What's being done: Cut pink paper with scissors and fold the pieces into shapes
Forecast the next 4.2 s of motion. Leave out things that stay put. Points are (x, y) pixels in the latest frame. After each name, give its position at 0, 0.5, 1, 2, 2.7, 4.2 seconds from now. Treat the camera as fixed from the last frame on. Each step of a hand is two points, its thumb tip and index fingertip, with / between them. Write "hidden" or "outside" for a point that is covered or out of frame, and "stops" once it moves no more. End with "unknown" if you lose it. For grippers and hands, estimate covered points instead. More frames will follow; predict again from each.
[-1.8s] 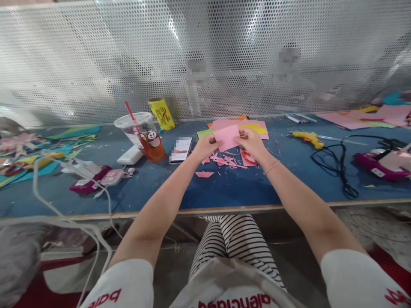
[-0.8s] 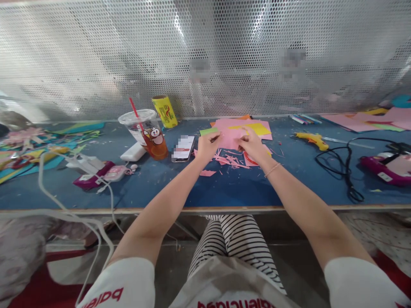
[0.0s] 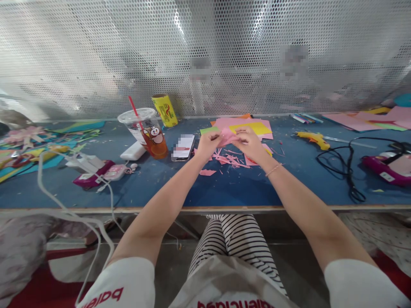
small pink paper sheet: (227, 137) (230, 138) (231, 130) (229, 126) stops
left hand: (226, 136)/(227, 137) (234, 144)/(231, 132) (228, 138)/(226, 137) (222, 132)/(218, 132) (222, 131)/(216, 132) (219, 129)/(214, 127)
right hand: (232, 142)/(233, 144) (235, 139)/(238, 141) (237, 134)/(236, 135) (241, 131)/(244, 132) (242, 130)/(247, 131) (238, 134)/(242, 129)

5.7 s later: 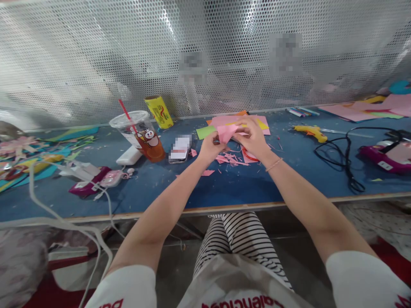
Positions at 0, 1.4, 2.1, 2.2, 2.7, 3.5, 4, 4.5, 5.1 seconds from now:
left hand: (228, 147)/(227, 138) (228, 136)/(226, 134) stops
right hand: (234, 135)/(236, 126) (235, 129)/(237, 127) (236, 129)/(239, 126) (236, 129)/(239, 127) (235, 129)/(239, 127) (235, 130)/(232, 136) (238, 126)/(233, 132) (230, 134)/(231, 139) (230, 134)/(230, 137)

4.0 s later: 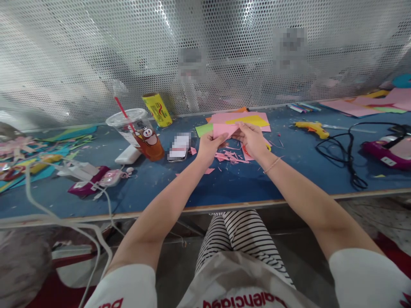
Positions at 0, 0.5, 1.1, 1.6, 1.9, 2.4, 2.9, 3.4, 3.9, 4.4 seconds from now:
small pink paper sheet: (224, 130) (224, 130) (224, 130) (224, 129) (226, 124) (228, 126) (231, 124) stops
left hand: (229, 134)/(227, 133) (230, 134)/(229, 133) (229, 134)/(229, 133) (229, 135)/(224, 128) (226, 136)/(222, 133) (227, 137)/(226, 135) (225, 133)/(225, 133) (225, 132)/(222, 133) (224, 133)/(217, 132) (225, 134)/(217, 130)
right hand: (238, 123)/(233, 130) (230, 132)/(230, 136) (230, 131)/(229, 135) (235, 125)/(233, 131) (239, 122)/(238, 125) (233, 133)/(237, 134) (235, 129)/(238, 132) (235, 130)/(238, 131) (234, 131)/(237, 121) (235, 130)/(236, 124)

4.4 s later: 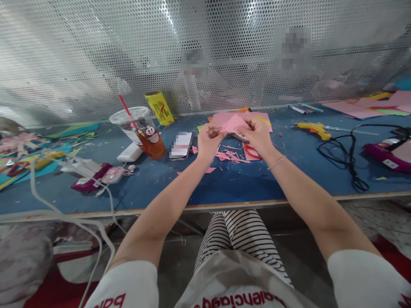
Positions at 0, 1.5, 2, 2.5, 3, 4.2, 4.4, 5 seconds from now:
small pink paper sheet: (235, 124) (230, 130) (228, 130) (225, 131) (225, 132) (255, 116) (239, 126) (232, 131)
left hand: (227, 134)/(219, 129) (234, 139)/(232, 136) (235, 140)/(232, 135) (235, 139)/(233, 136) (235, 139)/(231, 137) (231, 139)/(228, 139) (231, 135)/(230, 137) (236, 142)/(232, 140)
right hand: (237, 129)/(238, 123) (235, 130)/(237, 125) (236, 126)/(239, 133) (234, 129)/(236, 135) (237, 126)/(236, 131) (266, 107)/(266, 115) (252, 116)/(253, 122) (234, 129)/(240, 135)

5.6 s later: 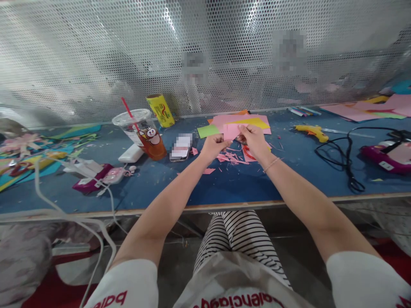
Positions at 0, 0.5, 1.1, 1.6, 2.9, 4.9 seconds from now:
small pink paper sheet: (231, 132) (229, 131) (225, 132) (228, 135) (223, 133) (228, 131)
scissors with red and yellow handles: (249, 149) (249, 149) (249, 149) (249, 149) (249, 147) (246, 123)
left hand: (233, 142)/(228, 146) (227, 136)/(223, 142) (220, 130)/(217, 133) (227, 136)/(224, 136) (219, 137)/(222, 133) (230, 144)/(228, 128)
right hand: (239, 125)/(241, 134) (238, 129)/(239, 128) (228, 140)/(232, 143) (232, 137)/(235, 141) (251, 156)/(253, 153) (233, 134)/(243, 134)

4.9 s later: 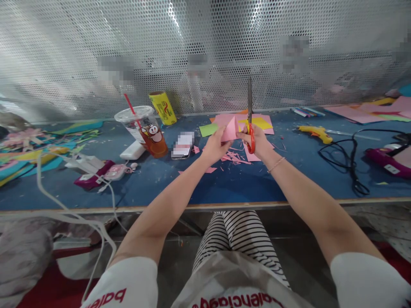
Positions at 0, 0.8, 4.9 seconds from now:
small pink paper sheet: (231, 130) (224, 129) (208, 123)
left hand: (233, 143)/(230, 127) (216, 129)/(222, 127) (207, 122)/(208, 129)

